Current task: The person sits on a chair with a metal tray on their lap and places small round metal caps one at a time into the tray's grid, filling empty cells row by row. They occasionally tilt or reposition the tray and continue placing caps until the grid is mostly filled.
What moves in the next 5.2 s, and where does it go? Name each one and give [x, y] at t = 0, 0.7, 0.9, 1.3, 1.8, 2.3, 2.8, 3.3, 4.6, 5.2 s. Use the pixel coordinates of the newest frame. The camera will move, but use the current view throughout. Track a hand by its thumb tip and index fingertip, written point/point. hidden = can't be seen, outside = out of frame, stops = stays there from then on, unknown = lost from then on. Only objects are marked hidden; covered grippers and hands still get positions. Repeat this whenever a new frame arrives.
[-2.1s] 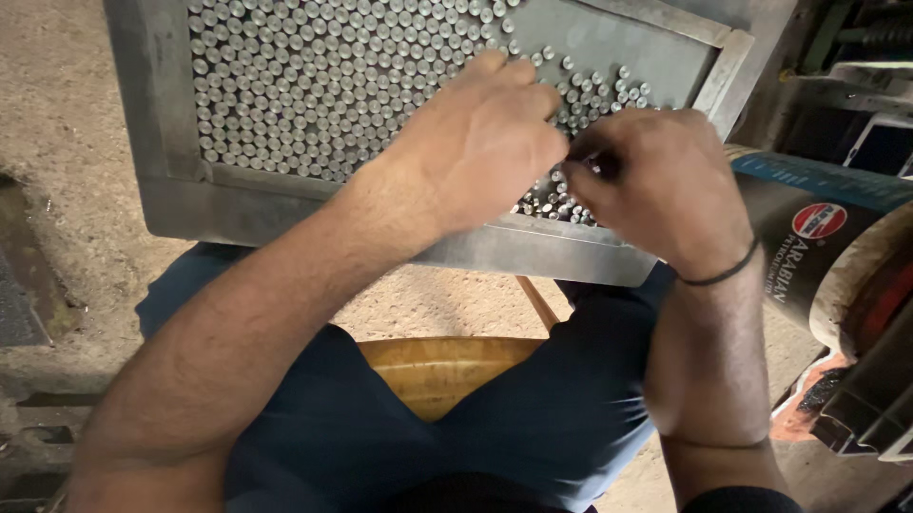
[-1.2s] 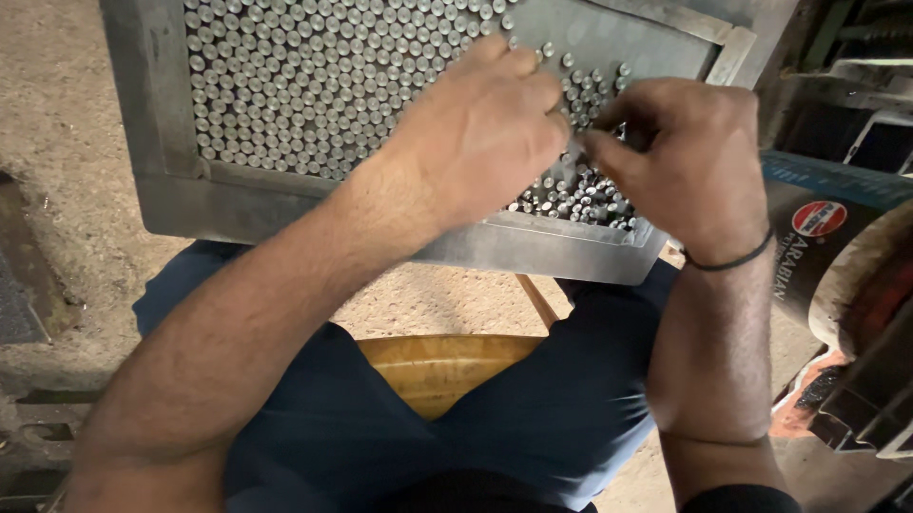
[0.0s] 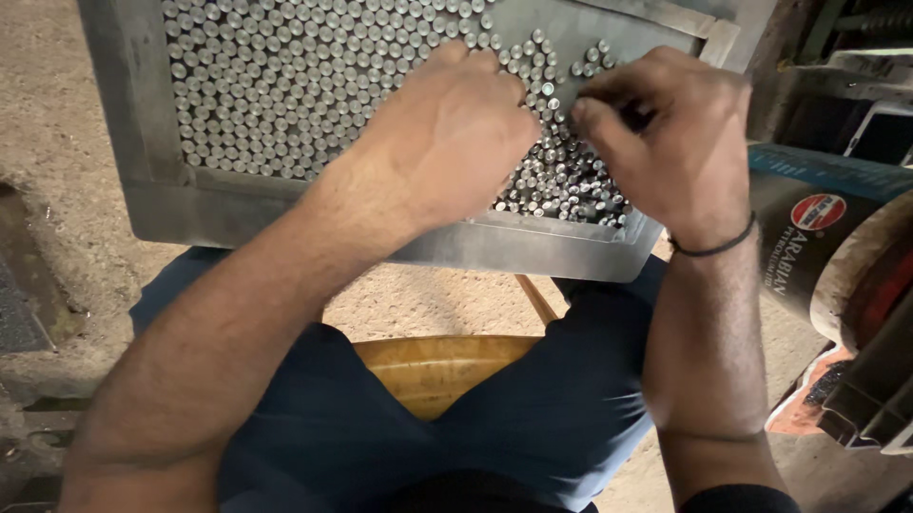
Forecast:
left hand: [499, 146]/[496, 141] [542, 102]/[538, 97] [537, 94]/[535, 83] [556, 112]/[549, 101] [546, 74]/[549, 61] [541, 91]/[544, 85] [558, 98]/[551, 84] [545, 91]/[544, 78] [536, 131]/[536, 121] [533, 100]/[529, 91]
right hand: [590, 105]/[587, 86] [604, 114]/[610, 99] [619, 105]/[619, 85] [613, 116]/[625, 100] [599, 135]/[608, 120] [609, 128]/[613, 121] [826, 19]/[807, 27] [598, 148]/[596, 135] [600, 124]/[614, 119] [576, 136]/[585, 124]

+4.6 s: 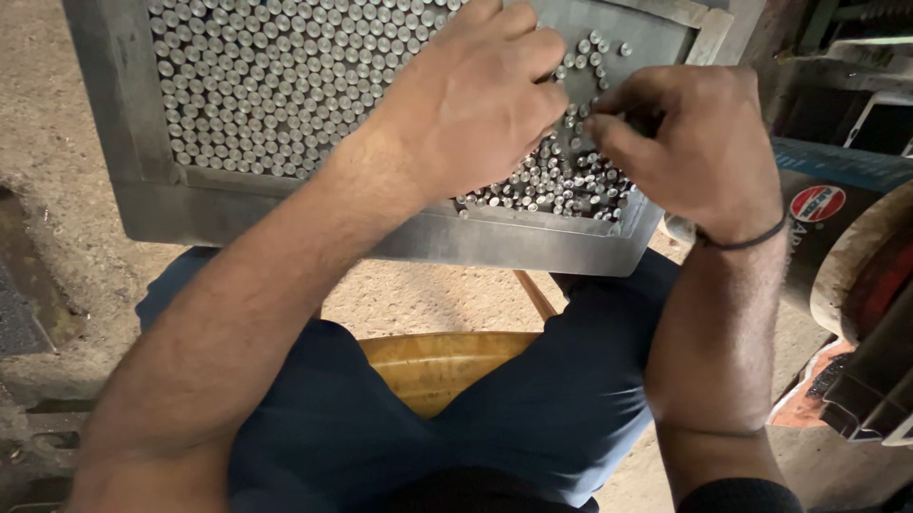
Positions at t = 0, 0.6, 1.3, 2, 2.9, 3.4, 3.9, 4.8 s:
bunch of small shiny metal caps: [559, 182] [543, 183] [529, 177] [558, 186] [539, 186] [544, 190] [561, 188] [570, 190]
left hand: [530, 125]/[530, 115] [526, 94]/[522, 85] [516, 78]/[507, 66] [534, 146]/[523, 129] [517, 117]/[513, 103] [517, 138]/[521, 129] [526, 129]/[522, 122] [509, 161]/[507, 163]
right hand: [595, 117]/[608, 112] [571, 130]/[580, 118] [558, 120]/[567, 116] [589, 113]/[588, 100] [563, 147]/[566, 129] [566, 150]/[567, 136] [585, 124]/[594, 116] [579, 127]/[595, 115]

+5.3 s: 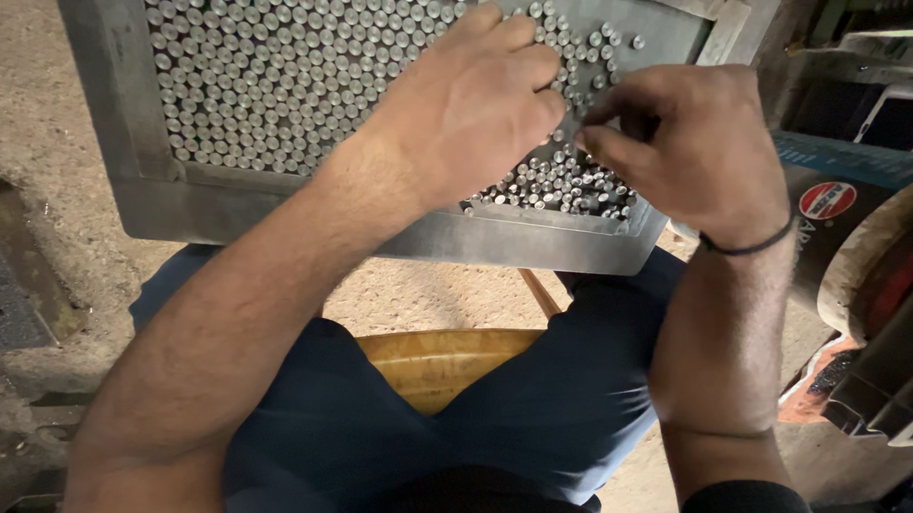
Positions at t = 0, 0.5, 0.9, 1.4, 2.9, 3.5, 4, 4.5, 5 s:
bunch of small shiny metal caps: [564, 185] [574, 193] [556, 189] [549, 186] [498, 134] [508, 156] [512, 166] [526, 166] [525, 166]
left hand: [532, 126]/[524, 117] [547, 163]/[531, 162] [533, 120]/[520, 109] [510, 75]/[496, 65] [482, 128]/[466, 125] [483, 149]/[466, 142] [498, 159]/[482, 153] [500, 144]/[484, 132] [503, 173]/[487, 164]
right hand: [588, 130]/[600, 112] [588, 149]/[590, 131] [586, 144]/[591, 129] [578, 134]/[584, 118] [516, 135]/[527, 124] [534, 159]/[542, 139] [539, 167]/[541, 152] [560, 148]/[568, 136] [550, 165]/[553, 153]

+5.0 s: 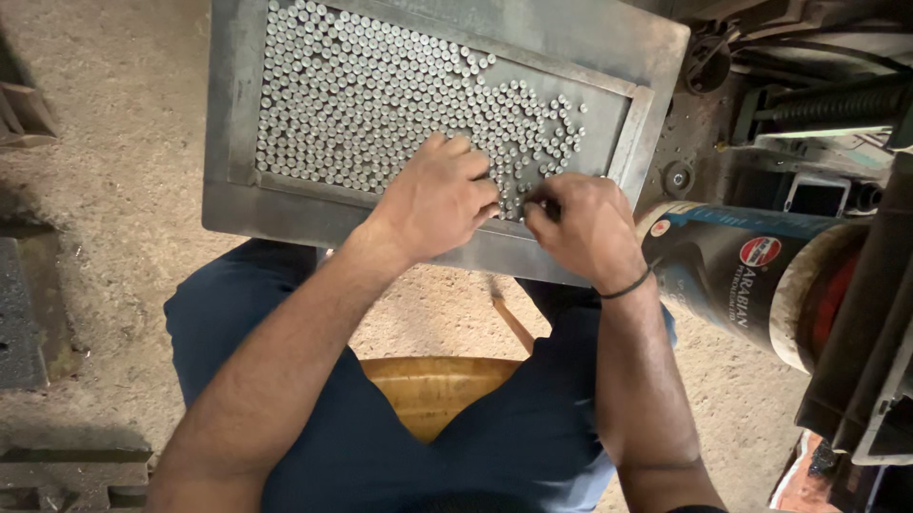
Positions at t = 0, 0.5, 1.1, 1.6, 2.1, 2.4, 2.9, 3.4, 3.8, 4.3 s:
bunch of small shiny metal caps: [511, 208] [561, 204] [516, 208] [513, 208] [505, 206] [499, 206] [494, 206] [482, 206] stops
left hand: [494, 212]/[481, 205] [494, 187]/[483, 182] [471, 235]/[462, 223] [479, 215]/[470, 202] [466, 207]/[457, 197] [448, 207]/[444, 199] [447, 209]/[441, 203] [458, 209]/[449, 200] [467, 203]/[462, 201] [459, 208]/[457, 205]
right hand: [531, 208]/[533, 200] [622, 170]/[610, 169] [539, 202]/[537, 191] [540, 209]/[536, 197] [535, 204]/[536, 195] [522, 203]/[524, 193] [517, 202]/[519, 191] [504, 218]/[505, 209] [501, 218]/[503, 209] [498, 202]/[500, 193]

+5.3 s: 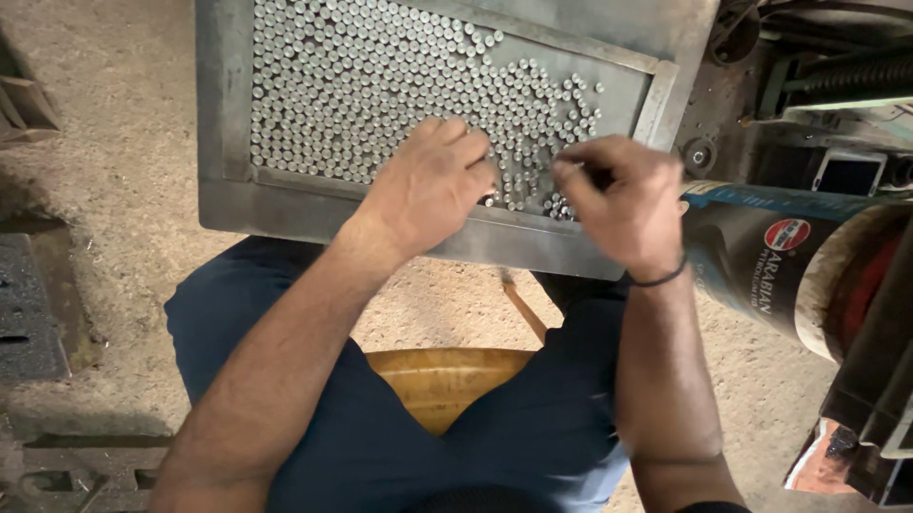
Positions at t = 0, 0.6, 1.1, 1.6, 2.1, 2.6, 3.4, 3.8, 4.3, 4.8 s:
left hand: [484, 188]/[477, 185] [488, 215]/[476, 205] [489, 206]/[477, 200] [529, 180]/[528, 174] [521, 181]/[516, 172] [524, 187]/[527, 176] [520, 170]/[511, 159] [528, 176]/[514, 168] [531, 182]/[523, 173] [523, 169]/[511, 159]
right hand: [565, 160]/[570, 153] [586, 160]/[589, 151] [582, 168]/[588, 157] [582, 155]/[590, 152] [582, 166]/[587, 156] [570, 154]/[577, 148] [562, 170]/[571, 162] [575, 155]/[583, 149] [572, 161]/[580, 150] [554, 156]/[558, 143]

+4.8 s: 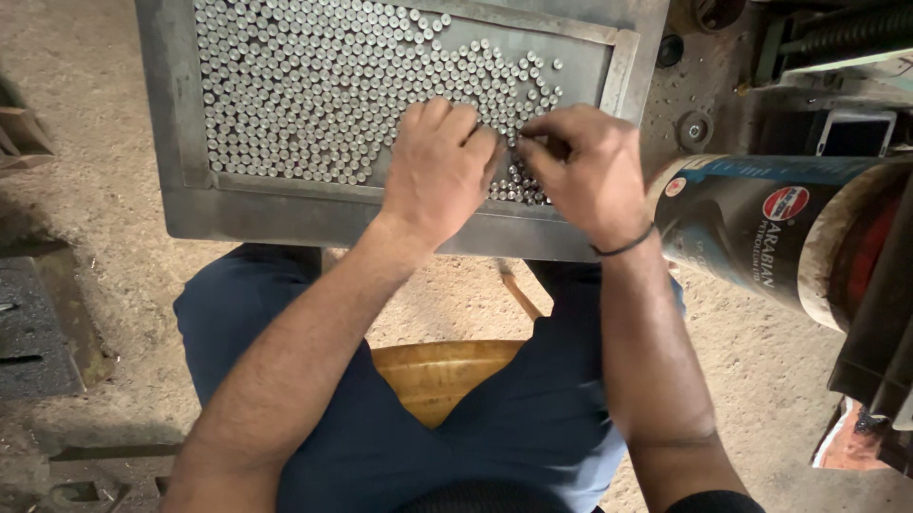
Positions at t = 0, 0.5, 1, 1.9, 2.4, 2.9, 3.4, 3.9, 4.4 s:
bunch of small shiny metal caps: [521, 184] [529, 184] [530, 184] [532, 190] [542, 189] stops
left hand: [499, 157]/[486, 147] [498, 164]/[496, 144] [503, 152]/[485, 144] [498, 165]/[493, 157] [519, 171]/[506, 162] [520, 185]/[517, 170] [517, 178]/[511, 169] [504, 178]/[498, 169] [508, 180]/[497, 173]
right hand: [526, 140]/[529, 126] [542, 121]/[549, 119] [541, 126]/[554, 124] [551, 171]/[550, 153] [580, 132]/[579, 134] [571, 147]/[575, 139] [547, 171]/[558, 154] [541, 159]/[562, 146] [559, 155]/[570, 148]

